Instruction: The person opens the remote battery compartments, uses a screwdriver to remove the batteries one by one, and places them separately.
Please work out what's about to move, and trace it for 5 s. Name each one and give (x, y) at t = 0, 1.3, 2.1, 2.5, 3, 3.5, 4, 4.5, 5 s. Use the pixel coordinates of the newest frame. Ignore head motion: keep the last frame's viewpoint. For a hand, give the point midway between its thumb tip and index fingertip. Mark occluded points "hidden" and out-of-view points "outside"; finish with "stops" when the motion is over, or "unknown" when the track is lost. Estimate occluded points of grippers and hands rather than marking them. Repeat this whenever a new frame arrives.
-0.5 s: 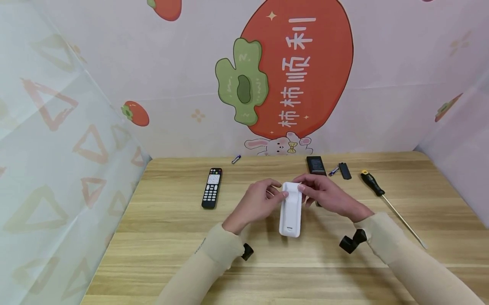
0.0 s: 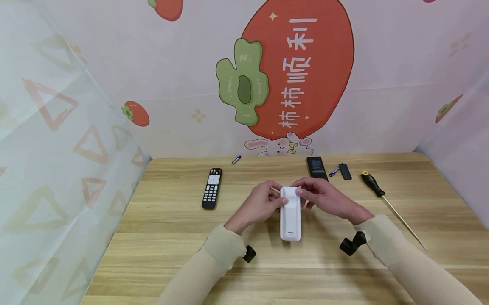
white battery cover: (290, 220) (286, 210) stops
left hand: (282, 196) (276, 195) (275, 196) (275, 196) (281, 195) (283, 209) stops
right hand: (291, 191) (298, 195) (296, 199) (296, 200) (295, 200) (294, 202) (288, 212) (283, 217) (282, 217)

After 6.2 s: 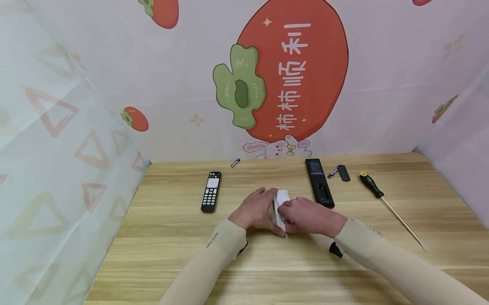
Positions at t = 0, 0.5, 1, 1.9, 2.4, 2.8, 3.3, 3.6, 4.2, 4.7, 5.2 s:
white battery cover: hidden hidden hidden (293, 193) (303, 169) (302, 163) (299, 163) (298, 163) (296, 168) hidden hidden
right hand: (279, 222) (279, 216) (280, 212) (292, 195) (298, 171) (298, 166) (296, 164) (296, 164) (293, 169) stops

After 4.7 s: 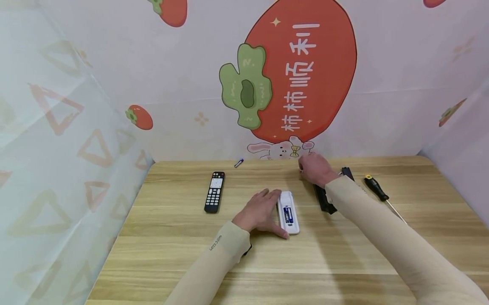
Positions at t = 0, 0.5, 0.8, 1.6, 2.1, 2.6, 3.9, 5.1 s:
right hand: (297, 173) (298, 174) (298, 173) (298, 179) (307, 181) (324, 180) (370, 185) unknown

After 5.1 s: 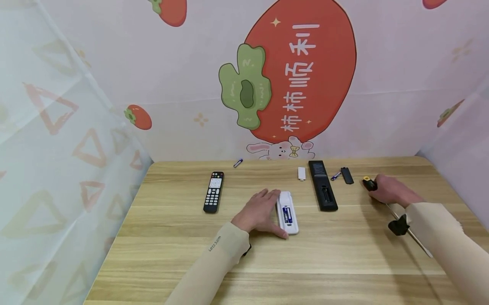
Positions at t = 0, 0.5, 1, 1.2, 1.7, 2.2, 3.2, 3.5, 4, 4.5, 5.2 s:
black and yellow screwdriver: hidden (390, 204) (383, 196) (377, 190) (367, 179) (358, 165) (334, 171) (328, 177) (320, 182) (317, 183) (312, 186)

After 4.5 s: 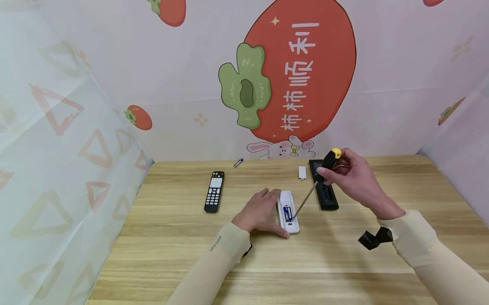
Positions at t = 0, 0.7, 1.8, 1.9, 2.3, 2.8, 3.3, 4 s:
black and yellow screwdriver: (317, 181) (312, 185) (296, 192) (295, 194) (297, 199) (299, 206) (301, 203) (313, 193)
blue and silver battery: hidden hidden hidden (290, 214) (290, 214) (290, 213) (304, 164) (304, 164)
right hand: (322, 166) (307, 177) (289, 185) (287, 188) (289, 195) (293, 205) (298, 202) (308, 191)

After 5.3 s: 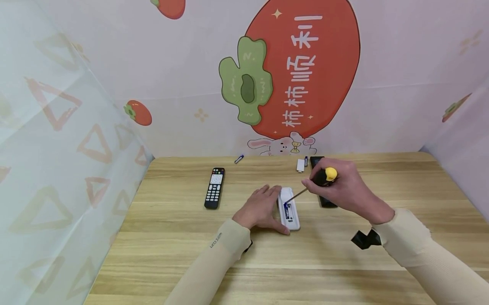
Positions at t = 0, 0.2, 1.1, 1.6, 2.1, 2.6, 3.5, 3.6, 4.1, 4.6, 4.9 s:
black and yellow screwdriver: (310, 187) (309, 187) (301, 184) (295, 183) (299, 176) (306, 178) (325, 172) (329, 172) (349, 177) (366, 183) (377, 185)
blue and silver battery: hidden hidden hidden hidden (287, 211) (302, 189) (293, 177) (292, 176) (285, 173) (280, 171) (281, 171)
right hand: (304, 186) (304, 187) (296, 184) (290, 181) (295, 170) (304, 167) (322, 163) (325, 162) (339, 166) (354, 173) (364, 174)

